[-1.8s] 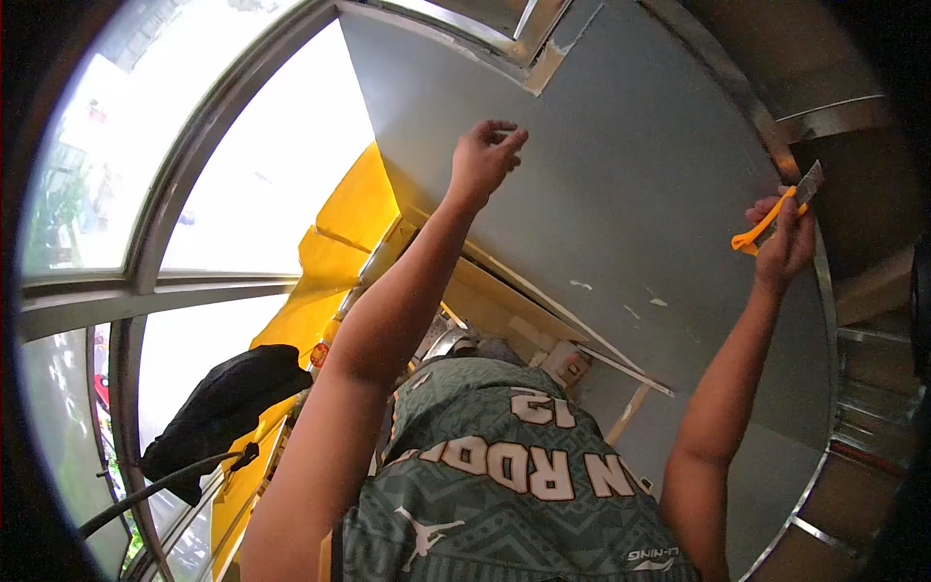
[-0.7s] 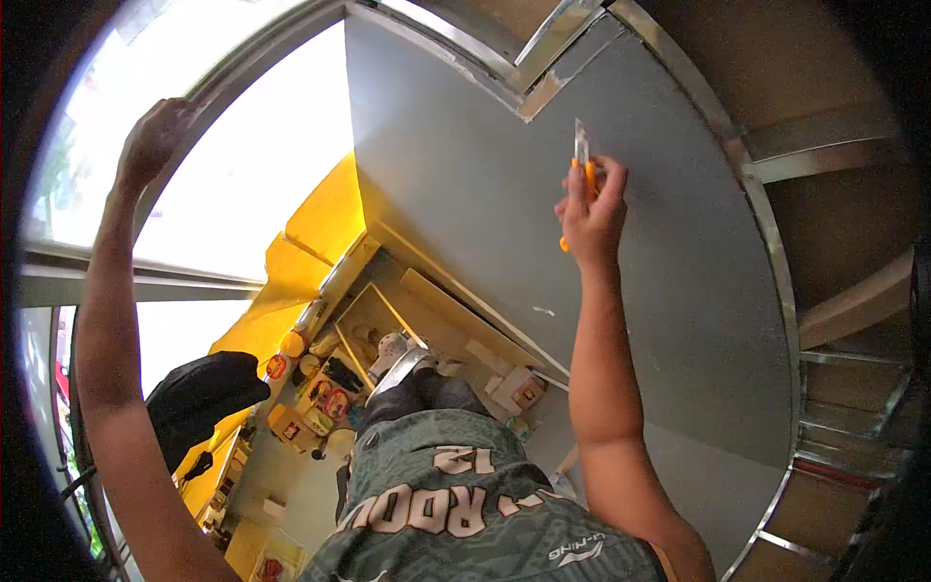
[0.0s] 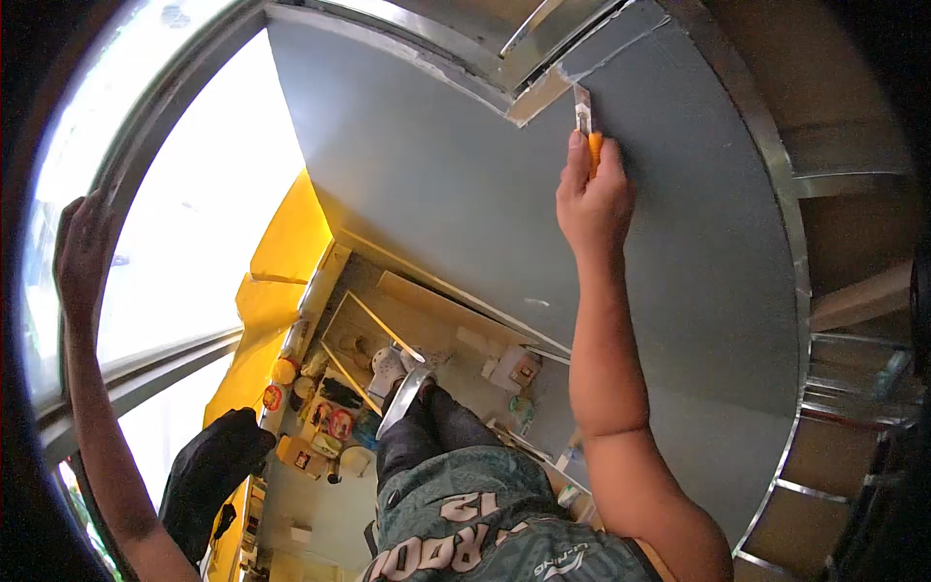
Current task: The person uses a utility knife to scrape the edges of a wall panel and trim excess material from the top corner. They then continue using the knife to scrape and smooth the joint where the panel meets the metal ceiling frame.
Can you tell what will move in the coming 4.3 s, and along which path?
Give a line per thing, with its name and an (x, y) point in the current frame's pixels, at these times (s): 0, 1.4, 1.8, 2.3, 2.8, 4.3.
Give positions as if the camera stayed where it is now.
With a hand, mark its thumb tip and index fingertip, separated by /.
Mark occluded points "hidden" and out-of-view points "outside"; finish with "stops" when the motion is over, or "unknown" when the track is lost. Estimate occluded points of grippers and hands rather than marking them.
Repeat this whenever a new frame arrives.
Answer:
orange utility knife: (589, 138) (578, 139) (560, 148) (539, 163) (586, 138) (572, 123)
left hand: (99, 219)/(94, 191) (88, 225)/(87, 199) (84, 227)/(82, 202) stops
right hand: (569, 133)/(577, 155) (561, 129)/(562, 153) (543, 136)/(549, 161) (528, 167)/(529, 162) (577, 149)/(593, 133) (558, 130)/(579, 112)

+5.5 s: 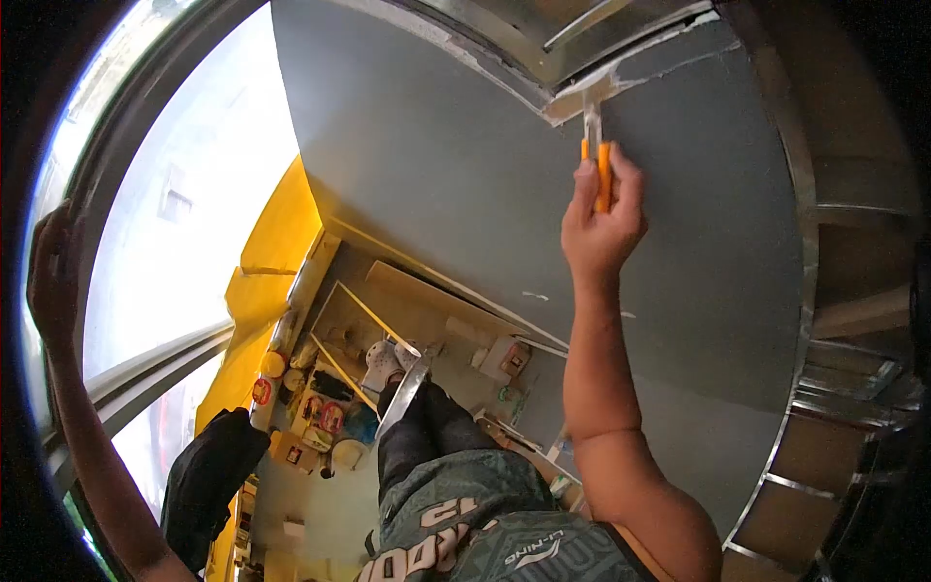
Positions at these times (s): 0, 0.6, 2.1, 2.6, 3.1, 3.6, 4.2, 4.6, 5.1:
orange utility knife: (596, 151) (575, 154) (621, 138) (589, 158) (628, 130) (599, 163) (583, 153) (625, 141) (571, 162)
left hand: (66, 232)/(65, 203) (63, 232)/(63, 203) (79, 199)/(67, 208) (84, 215)/(69, 203) stops
right hand: (586, 162)/(603, 145) (565, 158)/(583, 143) (610, 145)/(631, 131) (577, 165)/(595, 149) (616, 137)/(636, 120) (585, 169)/(603, 155) (570, 153)/(590, 141) (615, 147)/(635, 130) (560, 166)/(577, 154)

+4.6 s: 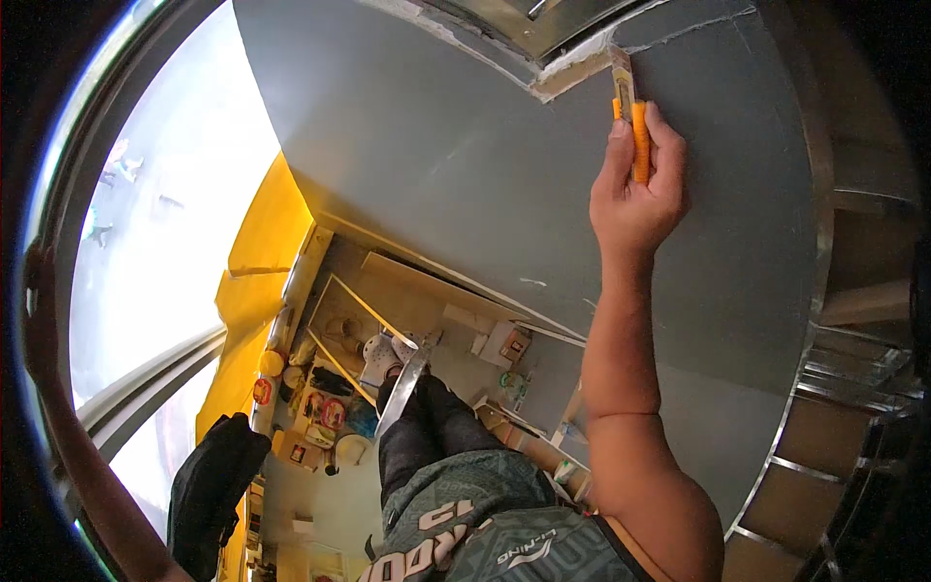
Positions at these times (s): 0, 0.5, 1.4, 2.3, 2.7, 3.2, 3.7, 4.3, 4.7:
orange utility knife: (631, 115) (569, 141) (568, 174) (576, 417) (536, 453) (527, 372) (458, 312) (536, 62) (533, 62)
right hand: (620, 121)/(642, 103) (557, 144)/(575, 131) (561, 186)/(575, 170) (587, 426)/(578, 398) (560, 462)/(547, 439) (518, 386)/(528, 344) (759, 275)/(783, 254) (814, 86)/(817, 55) (807, 86)/(810, 70)

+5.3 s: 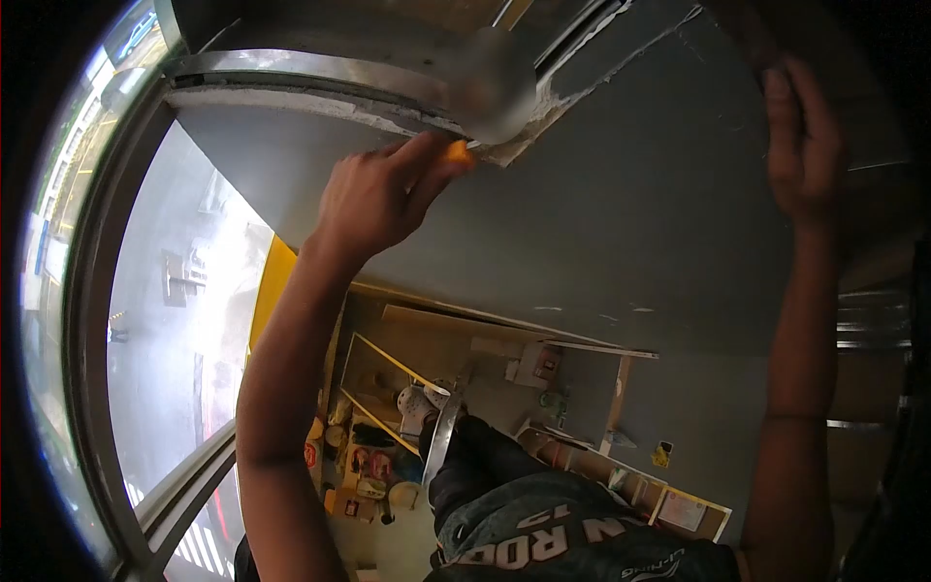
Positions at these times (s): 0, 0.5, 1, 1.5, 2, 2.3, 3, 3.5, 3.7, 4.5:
orange utility knife: (458, 151) (472, 142) (474, 143) (469, 135) (460, 135) (464, 140) (447, 141) (460, 145) (439, 183) (450, 161)
left hand: (453, 159)/(440, 141) (470, 153)/(460, 134) (470, 151)/(461, 137) (468, 140)/(457, 128) (459, 146)/(445, 123) (471, 153)/(456, 131) (455, 153)/(442, 132) (465, 156)/(449, 137) (441, 192)/(427, 176) (446, 169)/(438, 146)

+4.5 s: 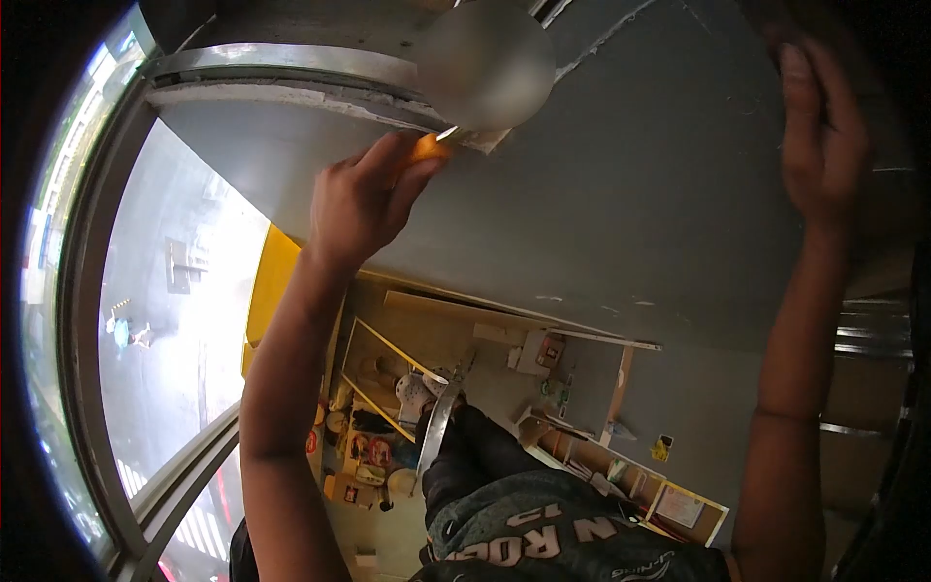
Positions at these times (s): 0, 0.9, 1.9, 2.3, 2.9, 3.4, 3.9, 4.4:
orange utility knife: (431, 147) (440, 139) (430, 158) (428, 164) (437, 147) (425, 171) (495, 250) (431, 352)
left hand: (425, 156)/(418, 132) (442, 154)/(430, 133) (432, 175)/(419, 149) (435, 179)/(420, 159) (442, 165)/(423, 136) (425, 187)/(410, 169) (489, 283)/(503, 239) (443, 351)/(455, 340)
right hand: (794, 70)/(789, 37) (793, 64)/(795, 35) (792, 65)/(792, 35) (790, 59)/(788, 30) (791, 61)/(788, 35) (785, 59)/(784, 34) (783, 44)/(775, 2) (455, 381)/(436, 331)

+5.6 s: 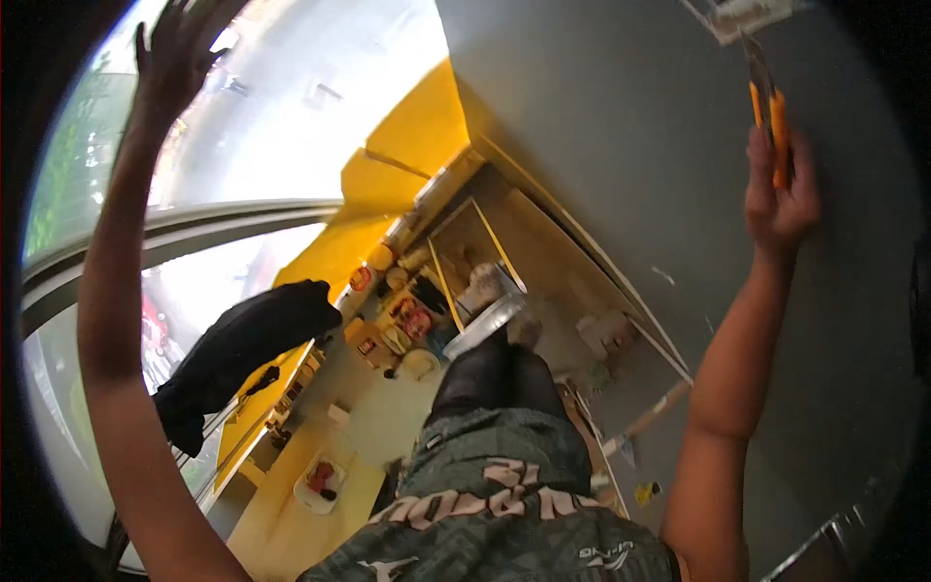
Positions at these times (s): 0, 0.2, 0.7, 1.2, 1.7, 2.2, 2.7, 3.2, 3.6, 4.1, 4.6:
orange utility knife: (768, 111) (767, 119) (757, 124) (764, 124) (776, 108) (800, 103) (793, 98) (795, 99) (787, 99) (770, 120) (800, 100)
left hand: (228, 42)/outside (235, 45)/outside (206, 53)/outside (214, 52)/outside (237, 31)/outside (213, 42)/outside (207, 38)/outside stops
right hand: (755, 132)/(762, 117) (752, 140)/(760, 121) (750, 144)/(760, 121) (754, 146)/(770, 119) (760, 125)/(778, 96) (791, 113)/(813, 88) (784, 110)/(806, 81) (787, 108)/(809, 85) (779, 108)/(800, 85) (762, 131)/(785, 103) (792, 109)/(814, 83)

